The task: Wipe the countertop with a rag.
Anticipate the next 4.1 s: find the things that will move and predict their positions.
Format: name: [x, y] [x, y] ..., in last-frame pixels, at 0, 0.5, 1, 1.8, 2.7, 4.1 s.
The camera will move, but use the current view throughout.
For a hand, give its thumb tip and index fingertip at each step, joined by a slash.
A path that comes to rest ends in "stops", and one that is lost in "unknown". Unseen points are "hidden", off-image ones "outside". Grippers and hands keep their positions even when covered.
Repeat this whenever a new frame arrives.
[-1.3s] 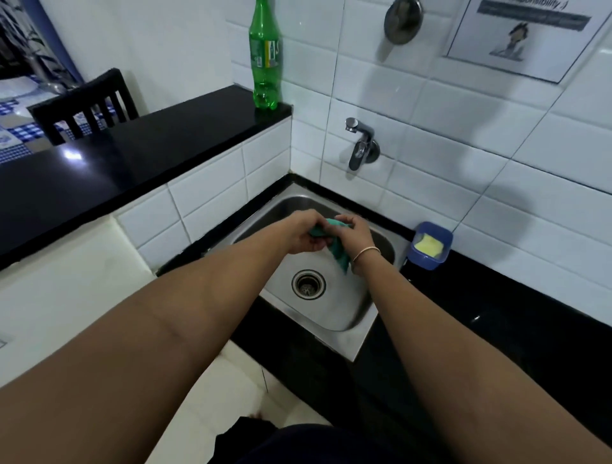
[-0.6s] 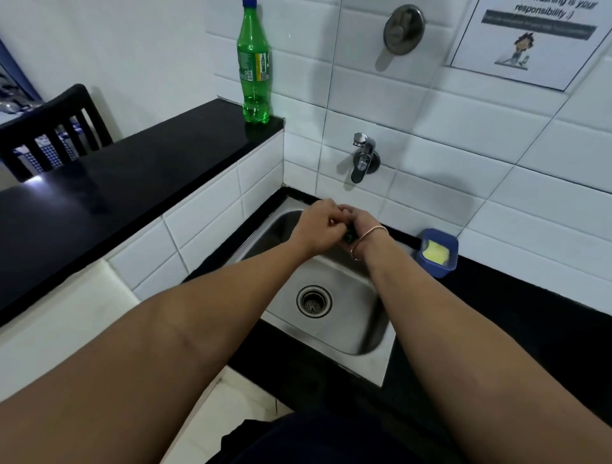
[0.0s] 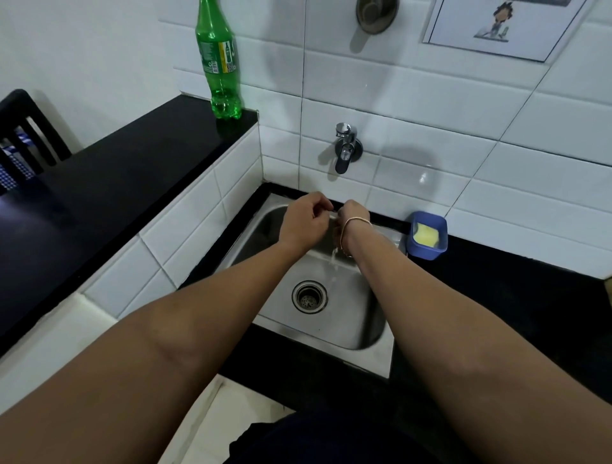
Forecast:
teal rag: hidden hidden hidden [324, 239] [334, 239] [278, 226]
left hand: [320, 212]/[329, 210] [319, 209]/[330, 205] [321, 210]/[326, 204] [321, 221]/[322, 229] [303, 220]/[319, 226] [261, 216]/[266, 211]
right hand: [346, 207]/[338, 210] [342, 194]/[327, 206] [343, 191]/[328, 207] [326, 210]/[316, 241] [377, 208]/[334, 243] [282, 223]/[284, 223]

